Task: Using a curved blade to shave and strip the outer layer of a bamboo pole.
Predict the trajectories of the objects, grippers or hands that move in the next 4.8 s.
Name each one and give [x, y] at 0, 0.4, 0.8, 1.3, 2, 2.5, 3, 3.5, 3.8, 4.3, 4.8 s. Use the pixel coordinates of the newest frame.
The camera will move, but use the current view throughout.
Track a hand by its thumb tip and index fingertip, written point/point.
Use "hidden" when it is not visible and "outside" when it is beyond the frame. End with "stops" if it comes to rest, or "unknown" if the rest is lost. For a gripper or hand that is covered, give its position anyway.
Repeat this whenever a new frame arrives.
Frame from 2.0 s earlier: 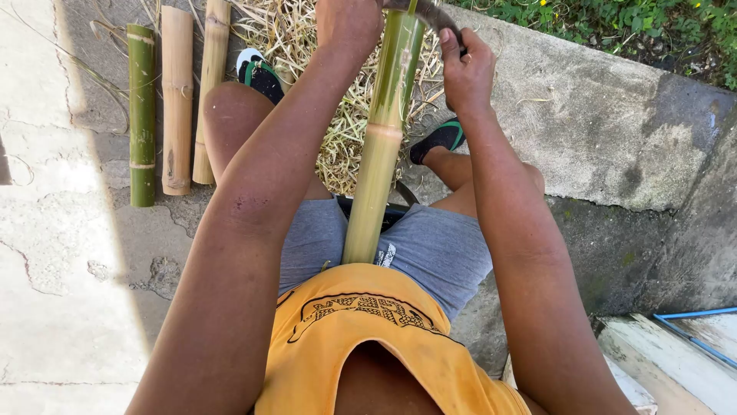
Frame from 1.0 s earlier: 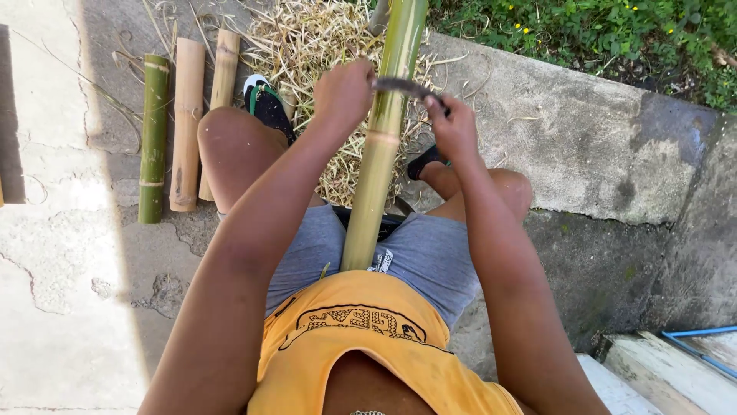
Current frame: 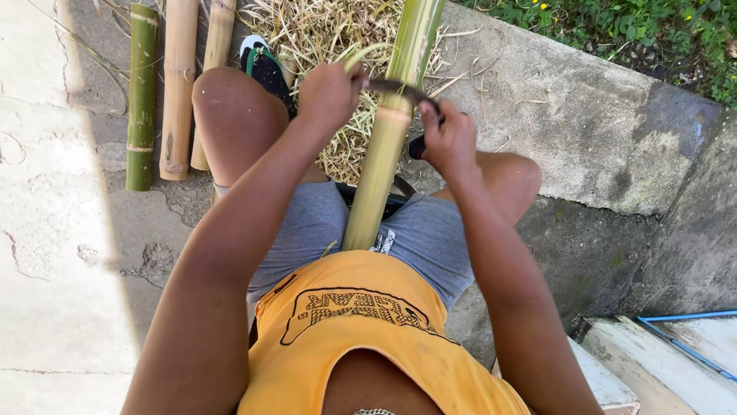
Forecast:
curved sickle blade: [408, 91] [411, 71] outside outside [399, 154] [427, 123] [478, 120] [472, 111] [438, 89] outside outside
left hand: [363, 78]/[361, 84] [362, 62]/[364, 66] outside outside [362, 178]/[359, 168] [376, 159]/[366, 123] [341, 138]/[323, 98] [407, 143]/[389, 117] [410, 146]/[385, 114] unknown
right hand: [421, 107]/[432, 125] [423, 81]/[434, 103] outside outside/[461, 12] [418, 169]/[416, 186] [446, 147]/[436, 165] [480, 153]/[459, 166] [483, 144]/[463, 157] [457, 112]/[446, 131] outside/[458, 26] outside/[465, 15]

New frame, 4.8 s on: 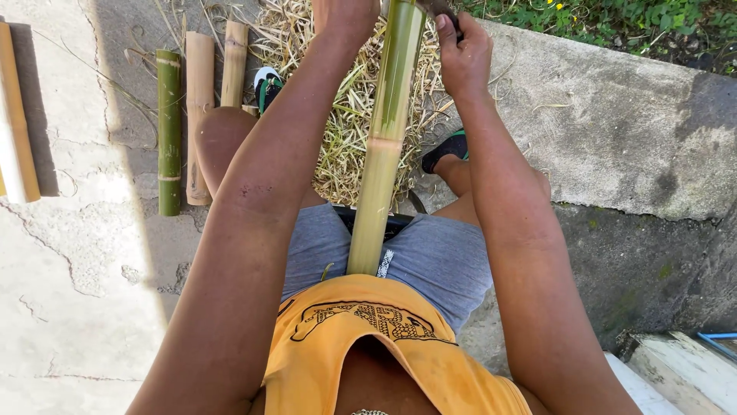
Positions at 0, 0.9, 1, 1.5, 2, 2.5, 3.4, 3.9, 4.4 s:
curved sickle blade: [435, 7] [396, 172] [406, 140] outside [426, 26] [418, 91] [389, 221] [389, 210] [409, 183]
thin bamboo strip: hidden hidden hidden hidden hidden hidden [374, 220] [363, 242] outside
left hand: outside/[362, 2] [363, 164]/[356, 164] [367, 134]/[362, 136] outside [391, 7]/[385, 8] [383, 68]/[378, 75] [347, 230]/[343, 225] [359, 264]/[341, 254] [138, 366]/[194, 348]
right hand: [438, 17]/[447, 40] [413, 173]/[420, 186] [420, 148]/[426, 163] [439, 23]/[438, 42] [436, 44]/[441, 68] [429, 106]/[428, 124] [400, 228]/[406, 237] [408, 226]/[411, 233] [437, 206]/[433, 222]

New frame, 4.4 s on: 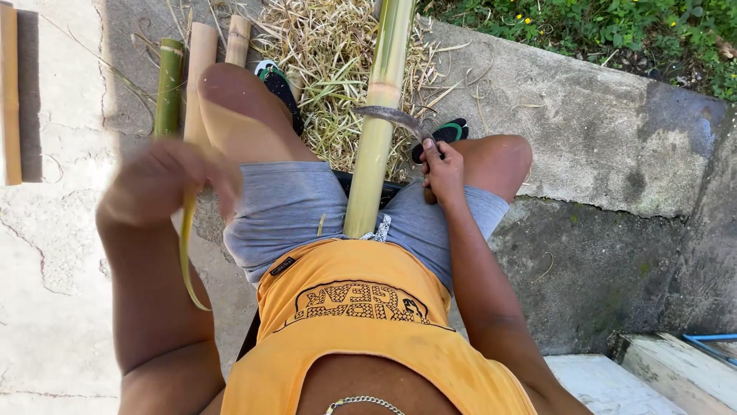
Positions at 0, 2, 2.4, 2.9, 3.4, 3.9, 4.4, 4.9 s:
curved sickle blade: [403, 120] outside [409, 63] [403, 51] outside [402, 69] [410, 11] outside
left hand: [184, 152]/[225, 170] outside/[367, 6] [381, 46]/[377, 52] [367, 42]/[369, 48] [361, 7]/[361, 6] [365, 58]/[365, 65] outside/[375, 4] outside
right hand: [428, 140]/[424, 158] outside/[439, 8] [418, 74]/[425, 94] [411, 57]/[422, 76] outside [411, 76]/[422, 95] [419, 20]/[430, 40] outside

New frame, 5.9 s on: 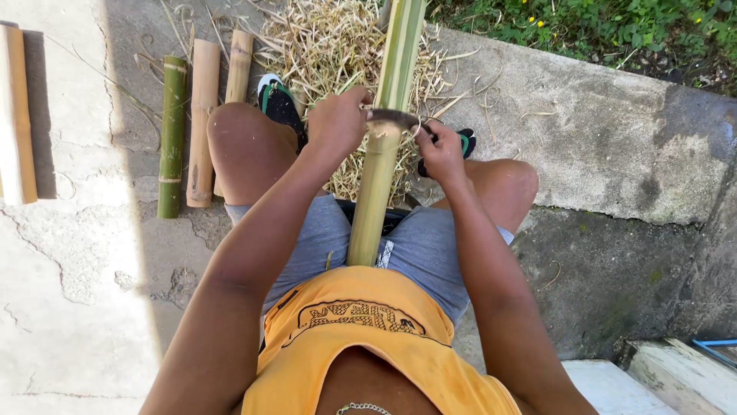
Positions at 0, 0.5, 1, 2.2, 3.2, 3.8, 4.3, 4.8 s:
curved sickle blade: [403, 119] [416, 5] outside [414, 43] [416, 26] [401, 125] [412, 49] outside
left hand: [370, 112]/[366, 105] outside outside [383, 25]/[375, 34] [382, 5]/[375, 10] [365, 111]/[363, 116] [378, 27]/[373, 37] outside
right hand: [411, 131]/[418, 145] [427, 16]/[438, 39] [426, 10]/[436, 30] [424, 57]/[424, 75] [423, 38]/[429, 61] [412, 135]/[416, 145] [419, 59]/[420, 77] [430, 10]/[432, 31]

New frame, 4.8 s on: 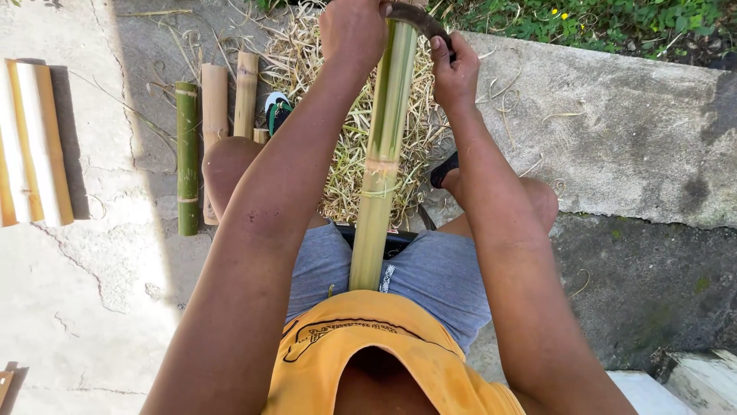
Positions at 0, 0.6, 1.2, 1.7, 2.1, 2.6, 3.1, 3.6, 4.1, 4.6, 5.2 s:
curved sickle blade: [421, 20] [420, 81] [412, 153] [404, 209] [404, 222] [470, 179] [413, 144] [403, 253] [566, 218] [477, 214] [420, 48]
long partly shaved bamboo pole: [381, 166] [381, 166] [381, 166] [381, 166] [381, 166] [391, 164] [389, 170] [389, 170] [396, 161] [386, 183] [371, 186]
left hand: [385, 2]/[382, 7] [384, 61]/[375, 69] [379, 143]/[372, 144] [371, 203]/[365, 203] [342, 208]/[343, 204] [382, 184]/[371, 186] [367, 130]/[368, 128] [351, 246]/[353, 245] [407, 209]/[383, 168] [398, 219]/[367, 182] [381, 34]/[379, 42]
right hand: [433, 37]/[438, 56] [428, 96]/[427, 108] [422, 165]/[421, 177] [416, 217]/[413, 219] [422, 239]/[427, 247] [478, 216]/[465, 223] [429, 158]/[440, 172] [420, 266]/[428, 279] [515, 260]/[529, 250] [461, 210]/[471, 205] [442, 59]/[447, 82]

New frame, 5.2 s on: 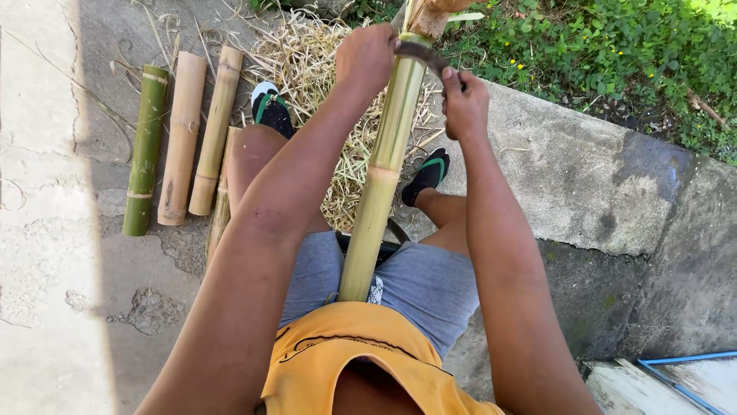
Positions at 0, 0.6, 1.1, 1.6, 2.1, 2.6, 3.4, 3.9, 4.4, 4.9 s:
curved sickle blade: [428, 56] [426, 47] [413, 109] [399, 163] [425, 44] [423, 45] [403, 144] [408, 192] [414, 87] [416, 61]
left hand: [398, 36]/[393, 44] [397, 32]/[393, 31] [380, 93]/[379, 101] [367, 155]/[362, 155] [396, 24]/[389, 24] [385, 25]/[381, 29] [375, 128]/[368, 127] [368, 175]/[363, 170] [396, 40]/[387, 60] [400, 17]/[398, 38]
right hand: [446, 70]/[445, 92] [442, 61]/[443, 84] [429, 122]/[434, 142] [416, 171]/[417, 192] [442, 61]/[438, 83] [439, 62]/[435, 84] [417, 157]/[415, 175] [413, 215]/[423, 207] [438, 119]/[438, 95] [437, 82]/[436, 71]

